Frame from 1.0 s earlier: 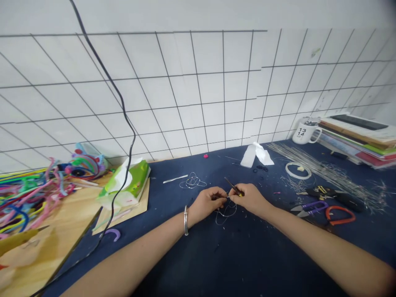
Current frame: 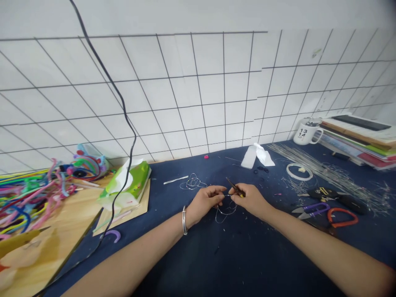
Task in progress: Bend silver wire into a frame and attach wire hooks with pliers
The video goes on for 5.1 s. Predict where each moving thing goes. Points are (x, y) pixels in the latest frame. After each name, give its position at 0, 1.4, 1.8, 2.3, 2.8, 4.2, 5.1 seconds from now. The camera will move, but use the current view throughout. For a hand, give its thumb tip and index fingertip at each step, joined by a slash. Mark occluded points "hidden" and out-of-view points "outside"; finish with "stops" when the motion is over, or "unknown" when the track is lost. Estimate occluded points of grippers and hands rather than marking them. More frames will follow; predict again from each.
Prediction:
black and yellow pliers: (237, 190) (235, 192) (234, 192) (232, 194) (231, 191) (231, 195) (232, 196)
silver wire ring frame: (227, 205) (224, 206) (224, 207) (220, 204) (216, 200) stops
small silver wire hook: (220, 216) (216, 218) (216, 218) (211, 214) (209, 209) hidden hidden
left hand: (224, 196)/(227, 190) (226, 198)/(227, 196) (226, 197)/(226, 198) (219, 188)/(220, 191) (214, 185)/(216, 187) (214, 188)/(215, 189) (215, 191)/(217, 190)
right hand: (235, 197)/(232, 194) (233, 199)/(231, 197) (233, 200)/(231, 199) (231, 200)/(230, 202) (234, 196)/(230, 190) (233, 200)/(235, 197) (234, 201)/(237, 200)

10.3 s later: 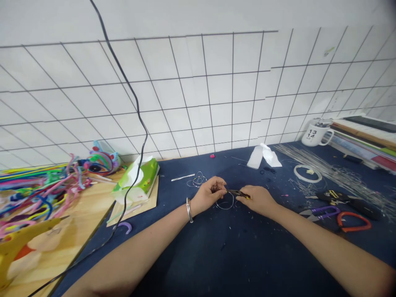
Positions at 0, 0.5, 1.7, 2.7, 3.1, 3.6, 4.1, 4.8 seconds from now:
left hand: (226, 191)/(225, 185) (226, 194)/(226, 185) (228, 194)/(227, 194) (229, 194)/(226, 191) (228, 192)/(225, 192) (229, 193)/(229, 193) (229, 194)/(230, 192) (226, 191)/(231, 191)

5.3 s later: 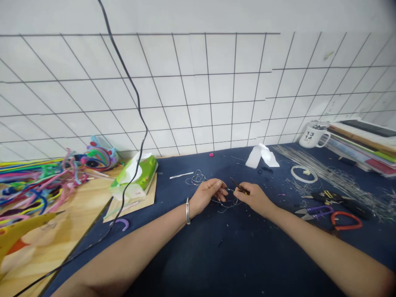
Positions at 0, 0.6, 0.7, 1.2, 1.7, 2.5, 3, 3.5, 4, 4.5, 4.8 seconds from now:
black and yellow pliers: (241, 188) (242, 189) (240, 192) (243, 184) (244, 187) (238, 192) (239, 190) (238, 189) (245, 177) (240, 187) (238, 190)
silver wire ring frame: (228, 198) (221, 189) (220, 190) (221, 190) (224, 191) (229, 200) (229, 202) (226, 201) (225, 201) (228, 209) (228, 208)
small silver wire hook: (223, 210) (234, 197) (234, 197) (234, 197) (234, 197) hidden hidden hidden (232, 187) (225, 195) (225, 196)
left hand: (221, 183)/(227, 187) (213, 177)/(218, 180) (214, 176)/(218, 179) (214, 176)/(220, 180) (216, 179)/(221, 183) (218, 188)/(224, 186) (220, 189)/(226, 187) (221, 185)/(224, 183) (221, 185)/(223, 186) (226, 191)/(229, 192) (226, 190)/(228, 193)
right hand: (238, 193)/(238, 196) (243, 197)/(242, 196) (242, 199)/(242, 197) (243, 191)/(244, 192) (251, 196)/(243, 195) (240, 198)/(241, 197) (242, 195)/(243, 196) (239, 196)/(242, 196) (240, 184)/(242, 186) (236, 191)/(237, 191) (235, 194)/(236, 194)

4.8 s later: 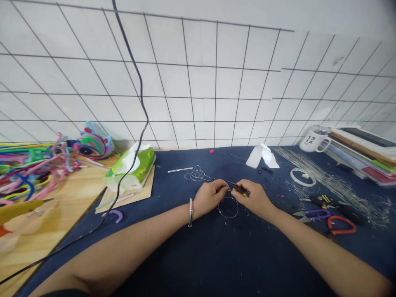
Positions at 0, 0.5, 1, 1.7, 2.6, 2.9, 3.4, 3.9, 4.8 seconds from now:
black and yellow pliers: (240, 189) (246, 183) (242, 188) (248, 180) (245, 183) (243, 188) (235, 197) (244, 188) (244, 187)
small silver wire hook: (230, 194) (232, 187) (229, 194) (231, 200) (231, 194) (227, 200) (225, 209) (228, 199) (216, 211)
left hand: (227, 188)/(228, 191) (226, 189)/(228, 191) (225, 190)/(227, 192) (229, 194)/(230, 196) (224, 189)/(226, 191) (224, 189)/(225, 191) (224, 190)/(225, 193) (225, 189)/(228, 190) (231, 195)/(232, 197)
right hand: (237, 193)/(237, 193) (240, 188)/(241, 189) (239, 191)/(239, 192) (241, 187)/(239, 184) (239, 189)/(238, 190) (238, 191)/(240, 193) (233, 200)/(238, 202) (238, 192)/(239, 195) (238, 191)/(238, 193)

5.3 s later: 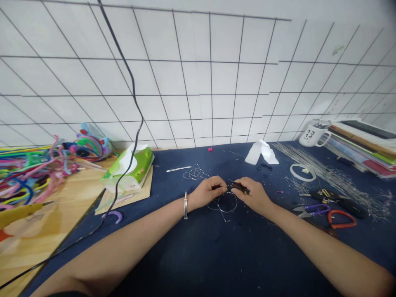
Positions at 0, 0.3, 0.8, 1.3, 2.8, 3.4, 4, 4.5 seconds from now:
black and yellow pliers: (240, 187) (235, 189) stops
right hand: (236, 190)/(234, 186) (241, 191)/(236, 189) (242, 192)/(241, 191) stops

